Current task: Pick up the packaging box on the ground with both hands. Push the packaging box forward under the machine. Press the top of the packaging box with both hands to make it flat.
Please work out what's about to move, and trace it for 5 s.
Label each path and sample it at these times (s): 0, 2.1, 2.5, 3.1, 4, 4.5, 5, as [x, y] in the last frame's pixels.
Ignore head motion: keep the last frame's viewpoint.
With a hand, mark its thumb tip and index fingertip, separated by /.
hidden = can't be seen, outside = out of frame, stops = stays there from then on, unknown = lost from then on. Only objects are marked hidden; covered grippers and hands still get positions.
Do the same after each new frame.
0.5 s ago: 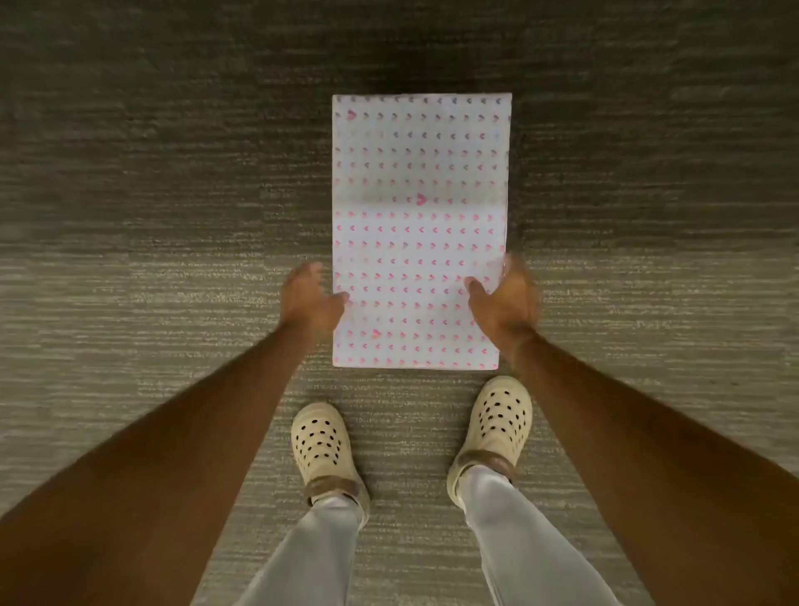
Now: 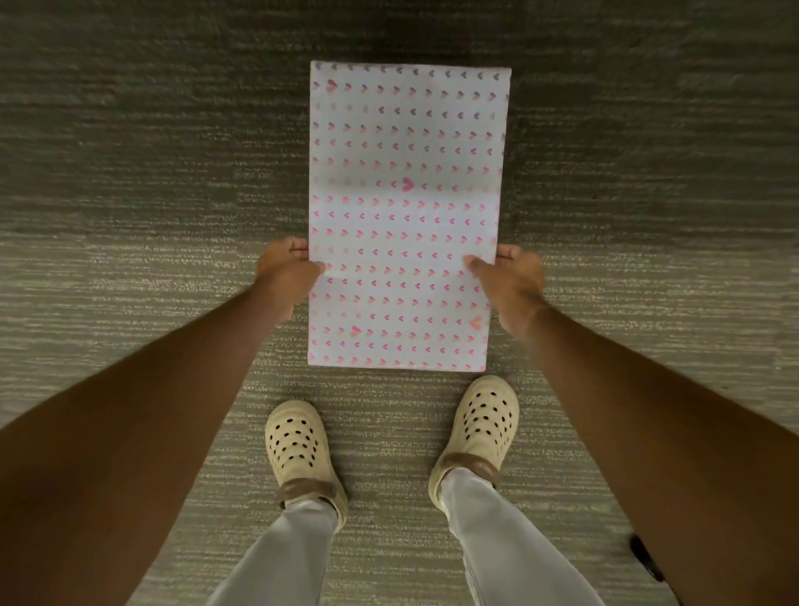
white box with pink heart pattern: [404, 219] outside outside outside outside stops
left hand: [322, 269]/[316, 253] [364, 10]/[349, 2] unknown
right hand: [466, 258]/[480, 254] outside outside outside outside outside outside

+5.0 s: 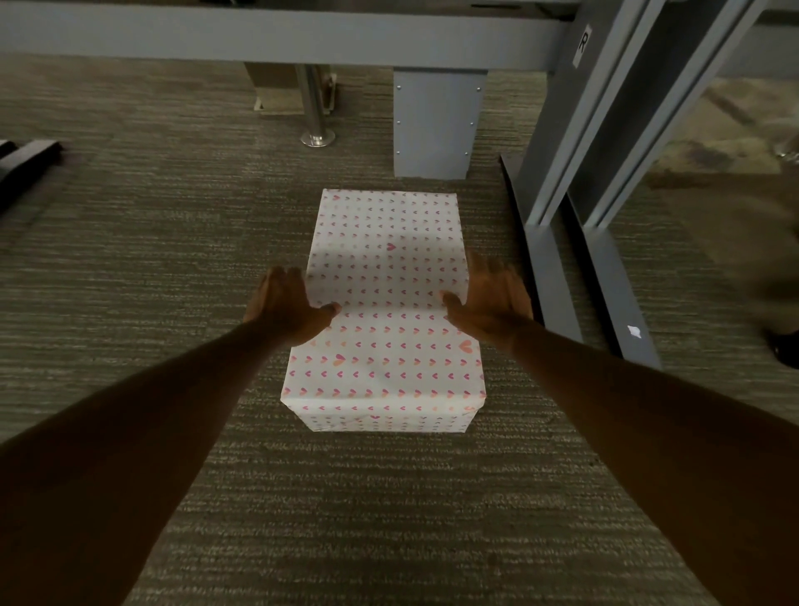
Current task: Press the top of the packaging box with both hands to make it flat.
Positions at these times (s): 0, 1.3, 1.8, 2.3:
white box with pink heart pattern: [387, 294] [426, 229] [460, 242] [489, 254]
right hand: [441, 295]/[467, 261] [481, 229]/[486, 234] unknown

